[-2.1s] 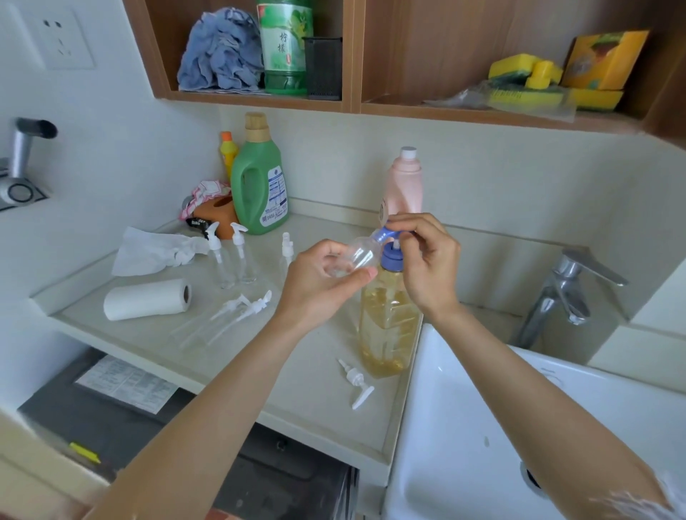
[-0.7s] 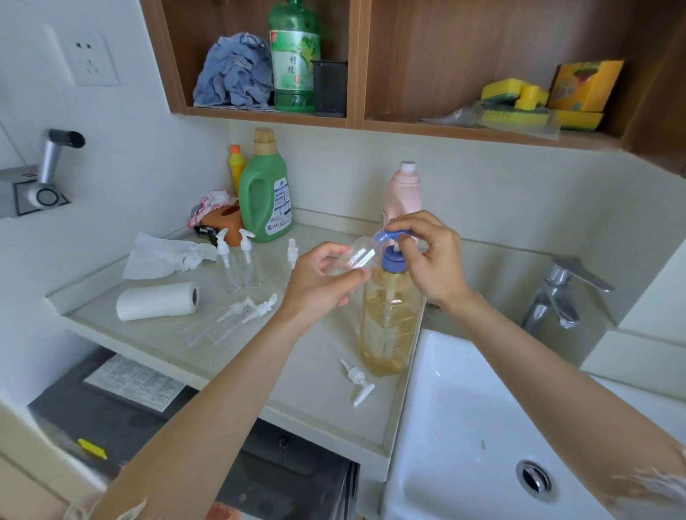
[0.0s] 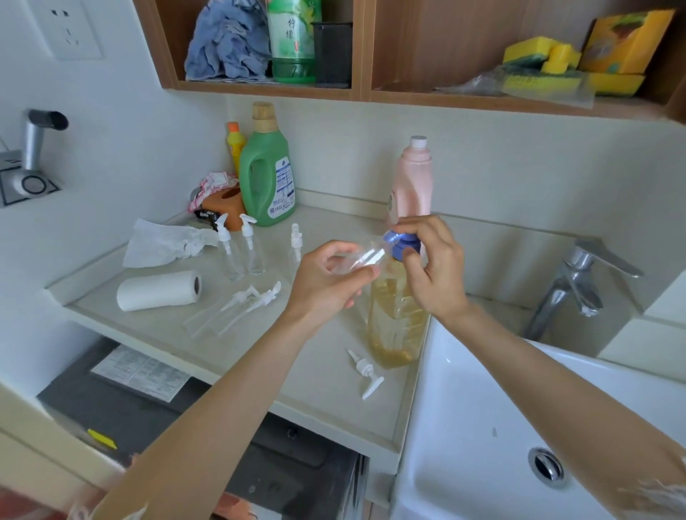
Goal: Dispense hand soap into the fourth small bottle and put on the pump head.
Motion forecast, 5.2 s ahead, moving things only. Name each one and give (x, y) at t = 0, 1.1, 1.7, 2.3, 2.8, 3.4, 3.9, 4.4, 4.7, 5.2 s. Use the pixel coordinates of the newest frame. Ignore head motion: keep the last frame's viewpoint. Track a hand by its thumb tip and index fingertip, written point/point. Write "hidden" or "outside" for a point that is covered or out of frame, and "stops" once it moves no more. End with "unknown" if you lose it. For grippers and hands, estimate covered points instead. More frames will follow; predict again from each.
left hand: (377, 265)/(366, 250) (378, 251)/(367, 244) (378, 265)/(367, 258) (377, 251)/(374, 246) (379, 255)/(371, 257) (374, 270)/(372, 261) (379, 250)/(375, 239) (377, 264)/(373, 257) (377, 255)/(373, 249) (372, 264)/(358, 264)
right hand: (412, 244)/(394, 231) (418, 214)/(396, 217) (412, 247)/(392, 234) (422, 222)/(399, 216) (414, 238)/(392, 224) (418, 242)/(394, 231) (416, 209)/(394, 214) (418, 240)/(393, 230) (427, 226)/(398, 220) (421, 242)/(398, 230)

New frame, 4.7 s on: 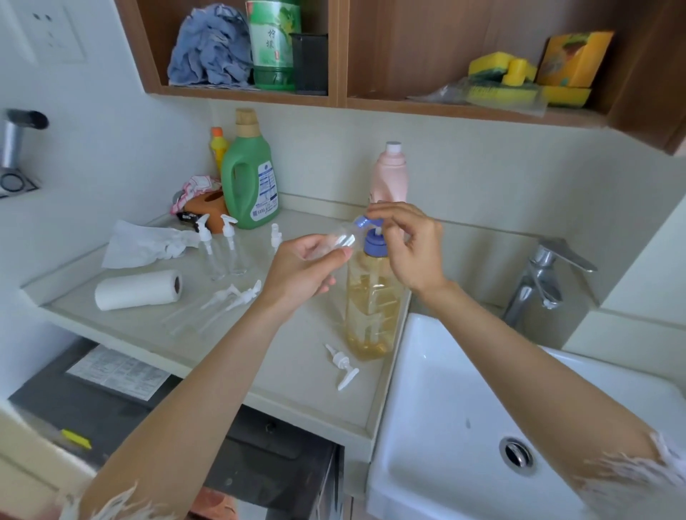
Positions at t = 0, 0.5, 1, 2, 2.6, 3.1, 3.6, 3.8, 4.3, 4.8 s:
small clear plastic bottle: (333, 244) (334, 255) (335, 242) (336, 251) (340, 259) (337, 273) (319, 246) (332, 194) (354, 167) (338, 198)
left hand: (348, 247)/(346, 242) (345, 256)/(333, 256) (347, 243)/(335, 247) (353, 266)/(337, 250) (353, 244)/(358, 251) (350, 253)/(360, 267) (313, 226)/(347, 210) (321, 163)/(362, 142) (351, 133)/(384, 113) (342, 191)/(368, 168)
right hand: (394, 219)/(369, 215) (391, 235)/(370, 225) (394, 206)/(370, 210) (392, 221)/(370, 217) (392, 211)/(367, 212) (392, 232)/(367, 226) (389, 224)/(373, 222) (364, 218)/(342, 236) (377, 194)/(331, 233) (381, 204)/(354, 234)

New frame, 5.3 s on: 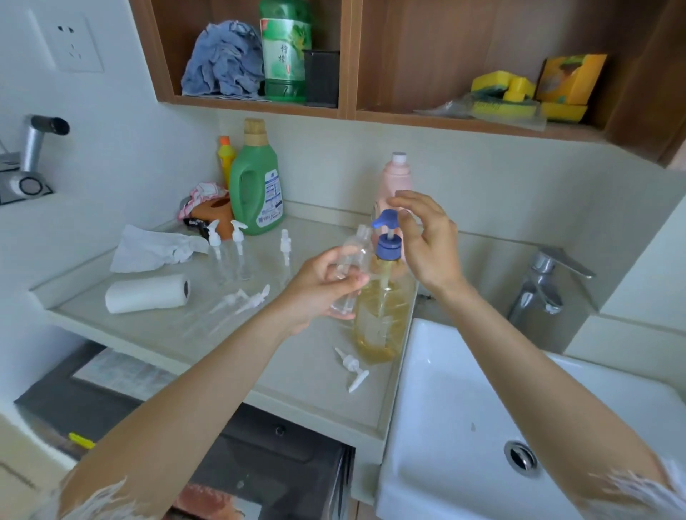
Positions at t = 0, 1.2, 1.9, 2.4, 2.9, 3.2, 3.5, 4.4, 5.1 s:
small clear plastic bottle: (349, 274) (348, 259) (348, 254) (345, 268) (348, 259) (350, 270) stops
left hand: (368, 278)/(366, 252) (361, 255)/(367, 242) (354, 255)/(366, 246) (357, 262)/(362, 255) (358, 276)/(360, 239) (360, 286)/(363, 251) (360, 286)/(363, 250) (364, 279)/(368, 256) (363, 281)/(369, 268)
right hand: (407, 212)/(389, 206) (407, 219)/(386, 217) (405, 212)/(385, 217) (404, 239)/(384, 230) (404, 214)/(384, 218) (408, 235)/(388, 230) (406, 231)/(385, 230) (403, 232)/(382, 224) (396, 228)/(377, 236)

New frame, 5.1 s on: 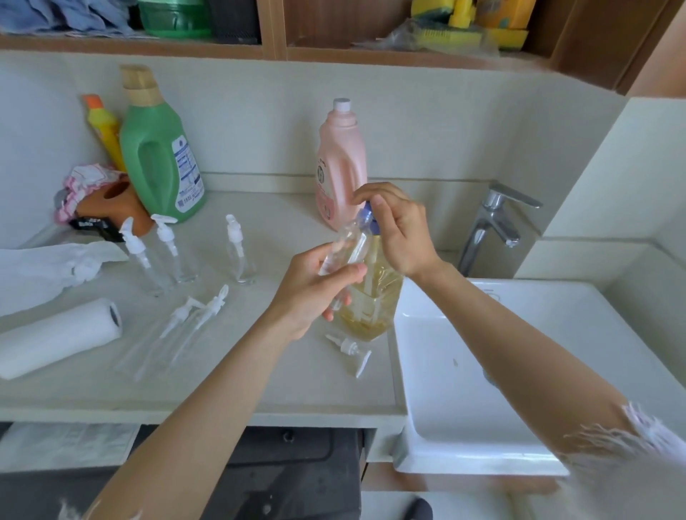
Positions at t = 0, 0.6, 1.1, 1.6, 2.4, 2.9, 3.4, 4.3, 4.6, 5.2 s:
small clear plastic bottle: (343, 254) (342, 246) (346, 242) (346, 258) (341, 259) (343, 247) (339, 252) (337, 250) (336, 237) (333, 248)
left hand: (362, 265)/(361, 249) (361, 258)/(360, 245) (367, 256)/(365, 238) (366, 270)/(359, 255) (360, 267)/(358, 259) (362, 261)/(363, 255) (355, 258)/(354, 261) (356, 261)/(351, 251) (355, 248)/(354, 237) (350, 258)/(347, 244)
right hand: (380, 196)/(358, 208) (398, 200)/(374, 190) (405, 195)/(374, 182) (401, 215)/(371, 201) (395, 226)/(371, 202) (395, 203)/(370, 186) (385, 231)/(363, 203) (380, 226)/(360, 201) (382, 192)/(364, 184) (383, 225)/(364, 201)

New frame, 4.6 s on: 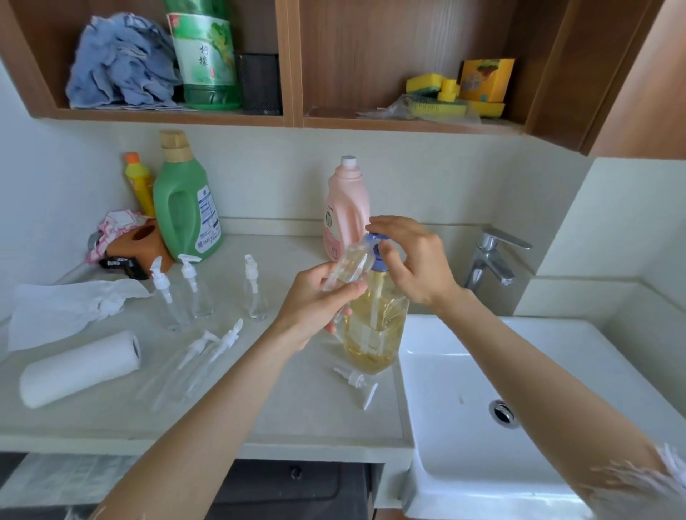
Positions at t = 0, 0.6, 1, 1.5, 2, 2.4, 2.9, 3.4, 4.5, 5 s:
small clear plastic bottle: (346, 272) (343, 283) (349, 274) (345, 285) (353, 280) (323, 235) (353, 277) (350, 281) (341, 282) (340, 283)
left hand: (363, 282)/(362, 273) (359, 291)/(355, 279) (362, 284)/(363, 270) (360, 292)/(359, 280) (364, 290)/(359, 273) (320, 231)/(361, 213) (379, 298)/(361, 258) (368, 293)/(360, 261) (353, 281)/(347, 263) (355, 282)/(349, 266)
right hand: (386, 234)/(370, 227) (387, 262)/(370, 241) (402, 233)/(377, 224) (396, 260)/(374, 241) (402, 233)/(376, 231) (403, 235)/(377, 228) (403, 239)/(378, 230) (401, 239)/(380, 232) (396, 243)/(373, 233) (396, 240)/(371, 230)

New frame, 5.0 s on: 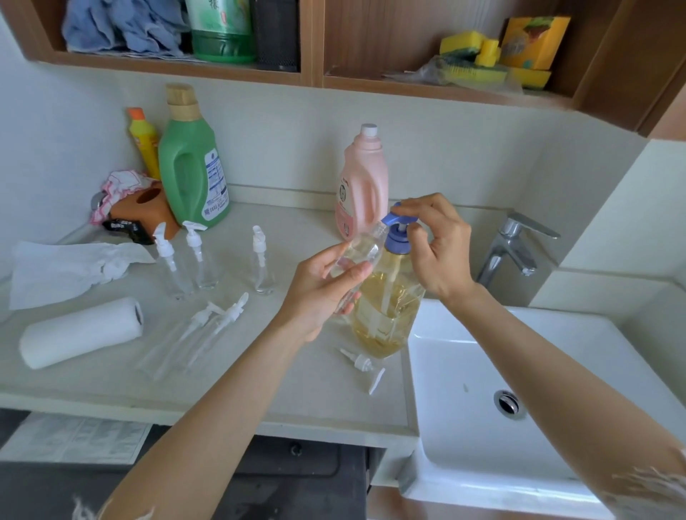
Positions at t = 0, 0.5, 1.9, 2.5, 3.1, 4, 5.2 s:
small clear plastic bottle: (355, 263) (355, 263) (345, 276) (323, 366) (326, 367) (327, 372) (325, 378)
white pump head with tube: (366, 366) (366, 366) (366, 366) (364, 362) (413, 310) (332, 343) (331, 340)
left hand: (372, 264)/(365, 246) (372, 259)/(363, 239) (354, 279)/(354, 279) (334, 378)/(332, 342) (349, 360)/(345, 335) (342, 362)/(346, 340) (347, 365)/(347, 345)
right hand: (421, 220)/(393, 207) (416, 233)/(392, 219) (405, 286)/(390, 275) (362, 364)/(360, 346) (415, 320)/(392, 308) (323, 339)/(324, 330) (323, 355)/(334, 339)

